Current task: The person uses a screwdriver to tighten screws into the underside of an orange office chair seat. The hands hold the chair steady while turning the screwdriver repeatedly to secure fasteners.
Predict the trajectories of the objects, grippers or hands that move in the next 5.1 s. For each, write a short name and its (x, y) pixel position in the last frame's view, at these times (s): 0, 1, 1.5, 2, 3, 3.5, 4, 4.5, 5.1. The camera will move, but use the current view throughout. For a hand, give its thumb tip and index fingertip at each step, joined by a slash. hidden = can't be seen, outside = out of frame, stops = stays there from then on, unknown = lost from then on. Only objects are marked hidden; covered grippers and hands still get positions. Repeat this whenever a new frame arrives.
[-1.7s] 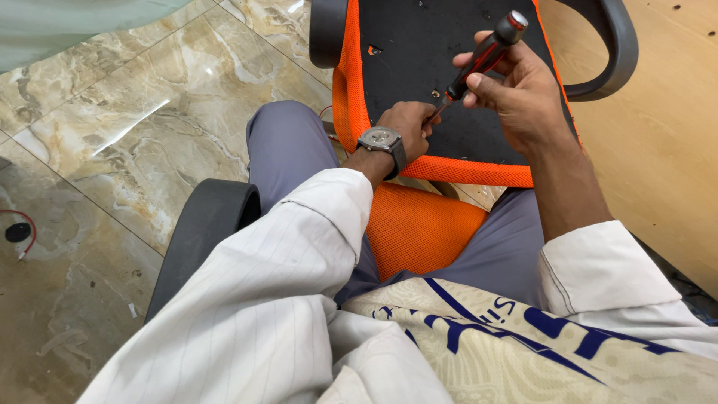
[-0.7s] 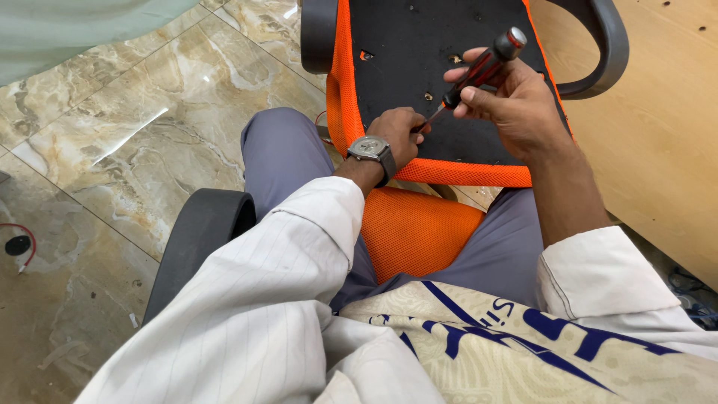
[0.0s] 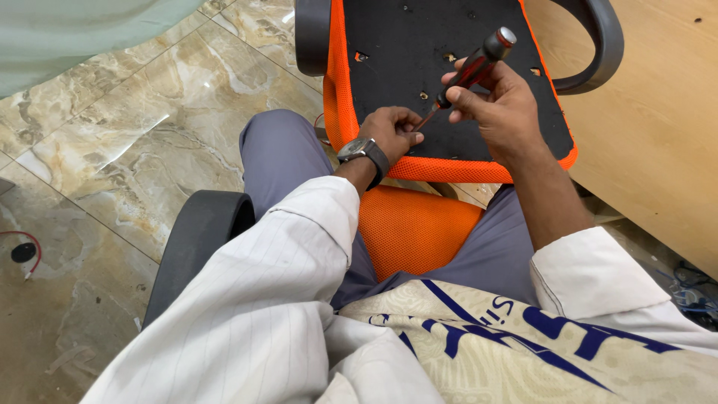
right hand: (452, 90)/(459, 66) (466, 89)/(469, 61) (465, 94)/(471, 59) (455, 90)/(471, 59) (450, 94)/(462, 80) (456, 93)/(468, 69) (450, 92)/(460, 74) (456, 87)/(467, 64) (454, 95)/(468, 83)

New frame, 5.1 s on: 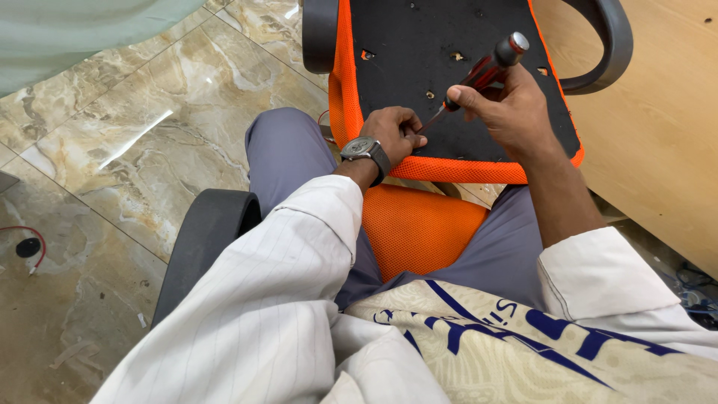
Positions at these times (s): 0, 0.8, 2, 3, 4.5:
right hand: (456, 92)/(469, 79) (469, 93)/(474, 59) (462, 88)/(471, 58) (476, 90)/(481, 60) (454, 84)/(480, 76)

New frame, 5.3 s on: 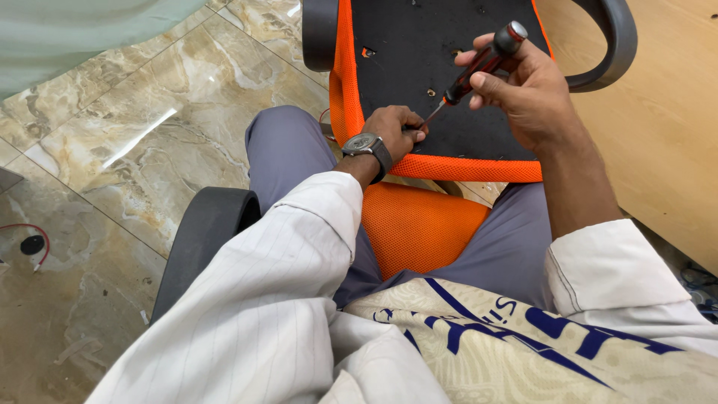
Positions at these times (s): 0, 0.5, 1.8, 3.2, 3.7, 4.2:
right hand: (476, 78)/(483, 46) (479, 77)/(485, 47) (457, 88)/(473, 76) (453, 85)/(477, 72) (461, 86)/(478, 67) (477, 89)/(481, 59)

